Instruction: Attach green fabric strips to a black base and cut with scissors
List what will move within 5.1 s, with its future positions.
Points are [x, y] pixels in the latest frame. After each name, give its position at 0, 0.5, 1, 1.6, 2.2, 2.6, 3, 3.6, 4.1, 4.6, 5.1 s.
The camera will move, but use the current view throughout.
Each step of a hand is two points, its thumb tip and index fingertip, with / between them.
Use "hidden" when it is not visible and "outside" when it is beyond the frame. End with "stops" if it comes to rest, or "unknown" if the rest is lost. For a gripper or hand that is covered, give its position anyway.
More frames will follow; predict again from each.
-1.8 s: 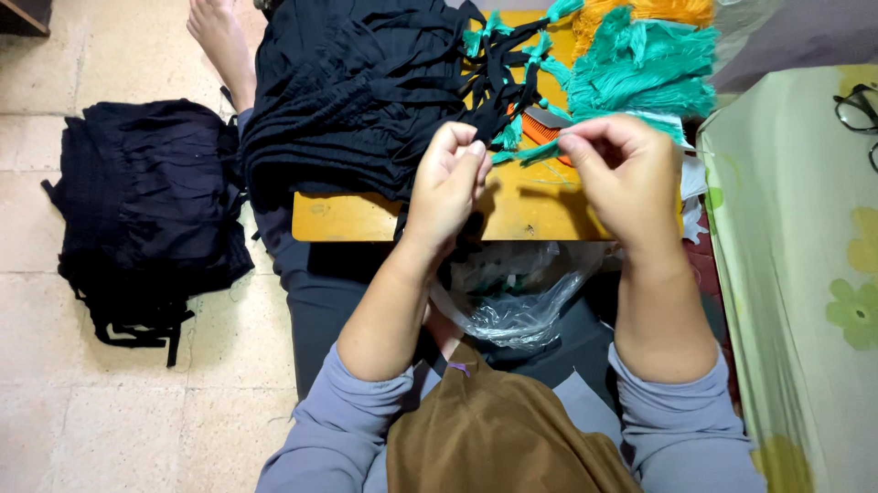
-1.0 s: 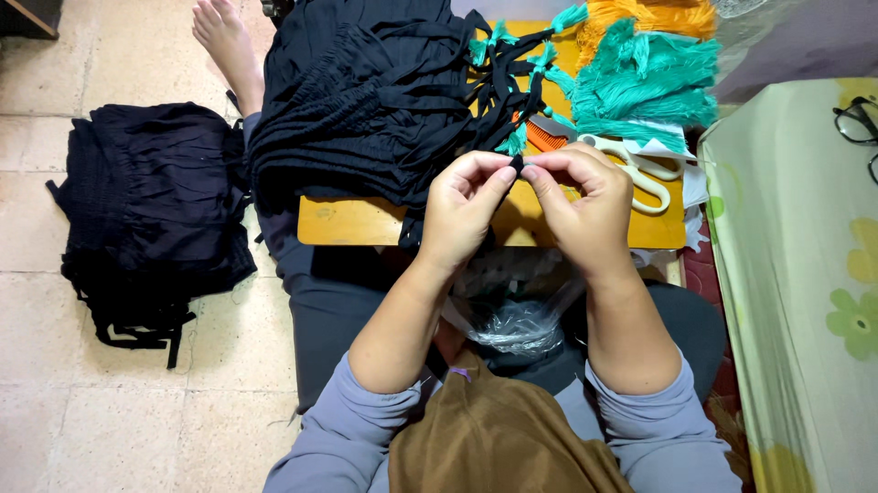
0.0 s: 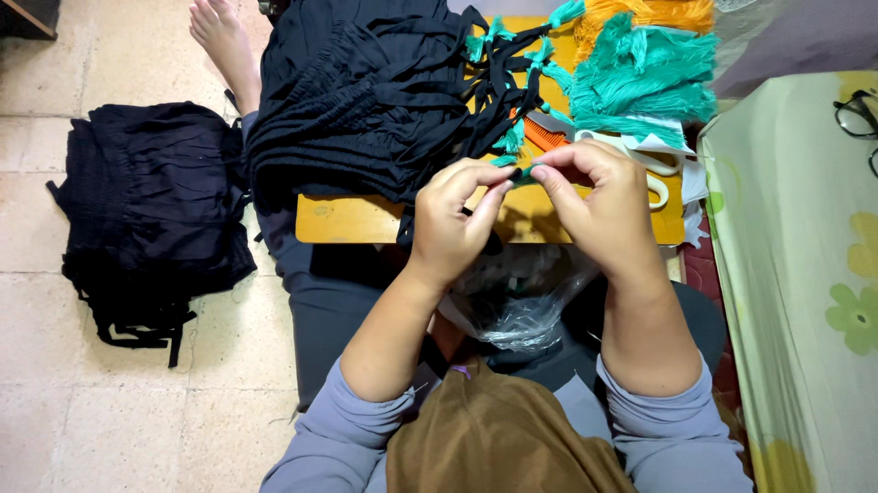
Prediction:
green thread bundle (tassel): [521, 177] [520, 173] [515, 179] [524, 185] [526, 181] [522, 186] [507, 186] [528, 192] [522, 182] [517, 173] [504, 170]
black fabric drawstring: [514, 174] [506, 189] [518, 182] [521, 181] [523, 181] [518, 189] [494, 193] hidden hidden hidden hidden
left hand: [510, 181]/[514, 174] [521, 187]/[515, 186] [520, 181]/[504, 173] [522, 187]/[521, 176] [522, 190]/[526, 182] [516, 198]/[520, 186] [517, 189]/[519, 179] [523, 175]/[530, 204] [524, 182]/[529, 199] [513, 176]/[519, 181] [502, 175]/[507, 187]
right hand: [539, 167]/[536, 164] [532, 167]/[527, 168] [549, 154]/[519, 176] [540, 185]/[533, 167] [533, 182]/[536, 174] [534, 190]/[533, 178] [535, 182]/[527, 182] [536, 189]/[531, 190] [528, 185]/[527, 184] [554, 158]/[554, 158] [545, 167]/[556, 167]

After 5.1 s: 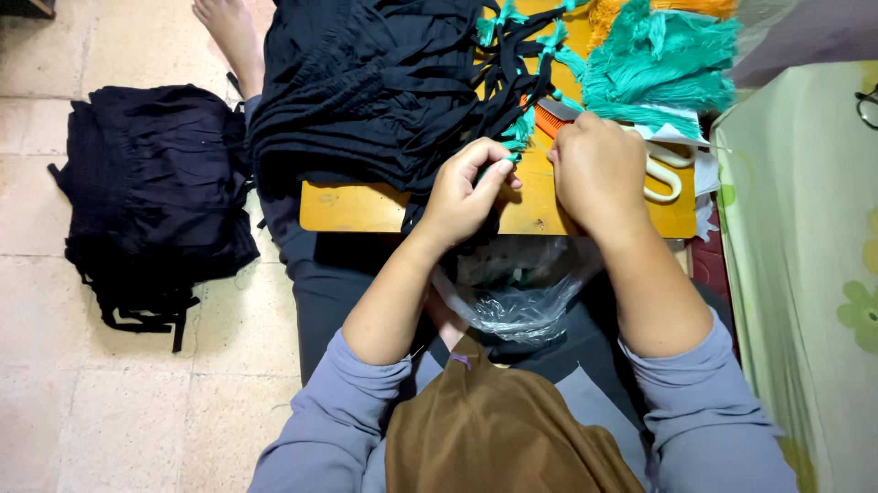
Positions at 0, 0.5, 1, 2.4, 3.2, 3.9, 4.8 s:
green thread bundle (tassel): [512, 157] [505, 156] [537, 183] [537, 184] [529, 165] [497, 157] [525, 163]
left hand: [509, 162]/[515, 175] [503, 159]/[507, 174] [531, 186]/[527, 191] [531, 186]/[527, 198] [521, 173]/[518, 173] [503, 151]/[514, 158] [521, 165]/[521, 173]
right hand: [554, 155]/[565, 155] [578, 104]/[574, 109] [583, 101]/[578, 109] [534, 129]/[538, 136] [530, 160]/[524, 166] [518, 168]/[524, 155] [531, 181]/[520, 178]

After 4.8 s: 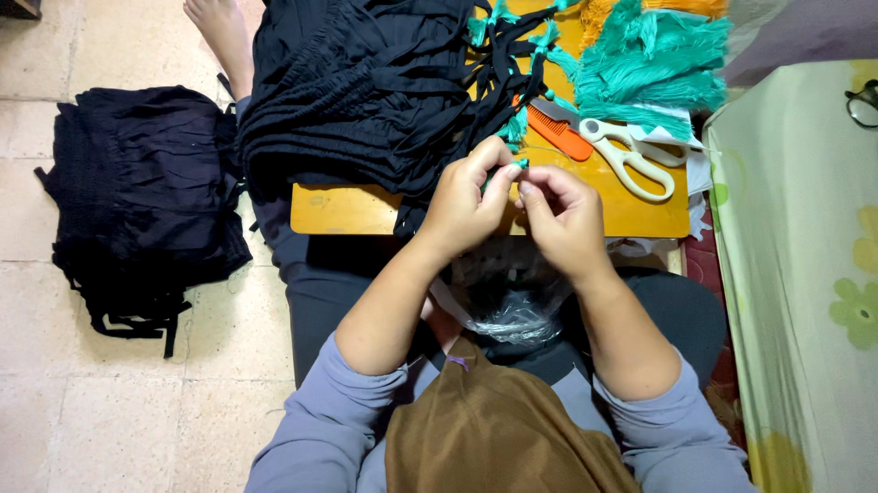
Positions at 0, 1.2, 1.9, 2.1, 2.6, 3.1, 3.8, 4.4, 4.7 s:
green thread bundle (tassel): [519, 164] [499, 167] [523, 166] [502, 164] [507, 157] [512, 161] [504, 161] [501, 186] [504, 188]
left hand: [515, 167]/[515, 175] [503, 160]/[511, 167] [514, 165]/[522, 173] [503, 175]/[499, 147] [508, 169]/[502, 175] [509, 156]/[504, 170] [506, 169]/[507, 166] [504, 176]/[502, 185] [504, 174]/[501, 180]
right hand: [525, 183]/[514, 180] [519, 173]/[517, 178] [535, 151]/[528, 158] [534, 148]/[528, 152] [527, 151]/[525, 156] [527, 152]/[523, 157] [518, 160]/[521, 160] [509, 173]/[511, 174] [511, 177]/[513, 180]

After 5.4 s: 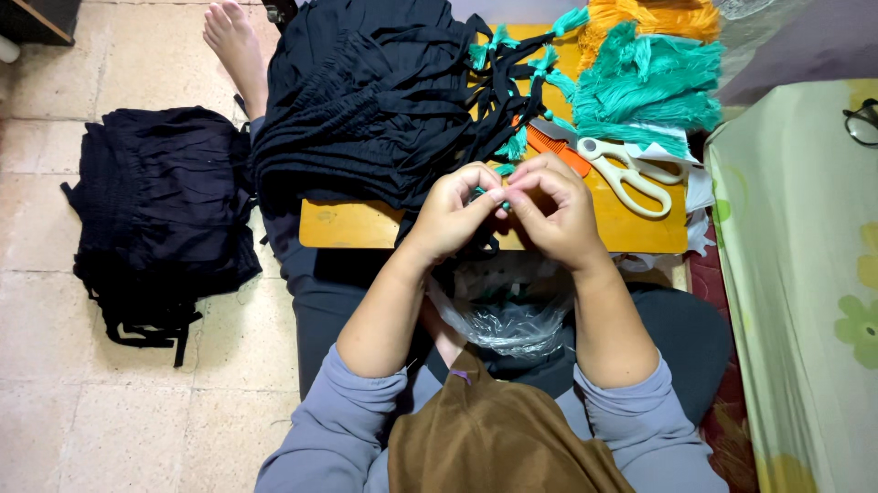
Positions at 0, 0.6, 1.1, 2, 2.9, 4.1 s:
right hand: [506, 191]/[508, 192] [519, 176]/[515, 190] [507, 194]/[511, 192] [519, 180]/[520, 188] [511, 191]/[515, 184] [511, 191]/[513, 187]

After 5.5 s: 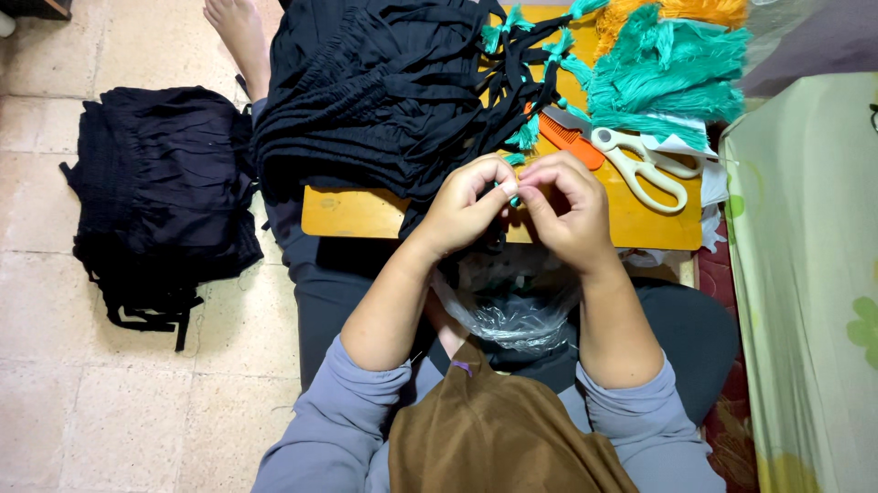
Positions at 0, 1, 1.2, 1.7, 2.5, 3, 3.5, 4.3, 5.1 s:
green thread bundle (tassel): [513, 200] [515, 201] [516, 195] [515, 186] [511, 192] [508, 186] [505, 181] [513, 211] [516, 209]
black fabric drawstring: hidden hidden hidden [505, 192] [489, 214] hidden hidden hidden hidden
left hand: [517, 185]/[509, 205] [517, 186]/[510, 204] [515, 182]/[512, 197] [504, 168]/[501, 182] [500, 162]/[505, 179] [514, 180]/[516, 176] [508, 191]/[510, 190] [508, 199]/[507, 204] [512, 194]/[509, 201]
right hand: [520, 185]/[524, 187] [521, 184]/[524, 187] [529, 181]/[528, 184] [542, 171]/[543, 185] [536, 178]/[539, 186] [525, 185]/[527, 187] [566, 158]/[560, 158] [512, 206]/[518, 203] [520, 196]/[521, 199]

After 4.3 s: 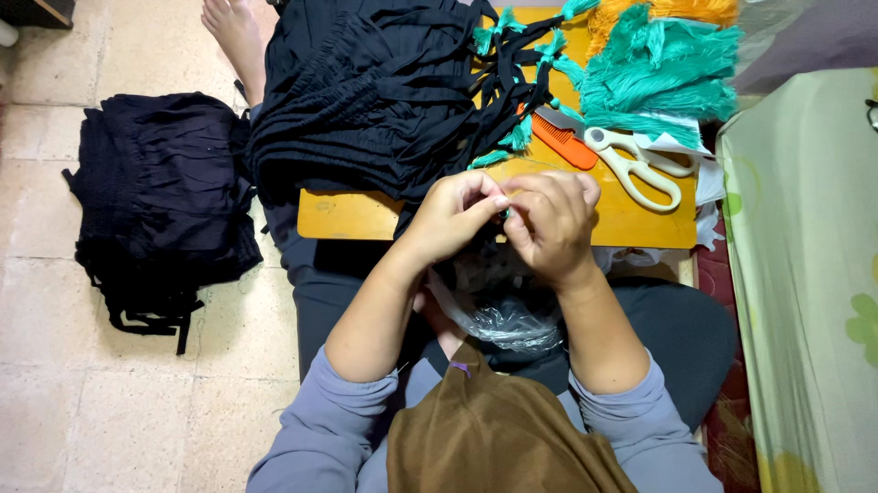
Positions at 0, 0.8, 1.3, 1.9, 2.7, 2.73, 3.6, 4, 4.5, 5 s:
green thread bundle (tassel): [508, 214] [510, 212] [511, 211] [507, 208] [508, 197] [515, 200] [564, 182] [562, 185] [539, 180] [542, 195]
black fabric drawstring: hidden hidden hidden [497, 215] hidden hidden [527, 187] [511, 200] [523, 194] [520, 192]
left hand: [503, 202]/[501, 207] [506, 197]/[503, 203] [510, 197]/[505, 206] [493, 187]/[488, 203] [503, 196]/[511, 205] [501, 196]/[509, 206] [489, 195]/[517, 189] [520, 207]/[523, 197] [519, 195]/[513, 200] [507, 187]/[510, 190]
right hand: [505, 209]/[512, 206] [513, 199]/[514, 202] [515, 195]/[515, 199] [527, 190]/[529, 201] [502, 210]/[513, 173] [502, 209]/[509, 177] [582, 169]/[572, 177] [580, 169]/[573, 176] [514, 213]/[545, 150] [541, 195]/[531, 165]

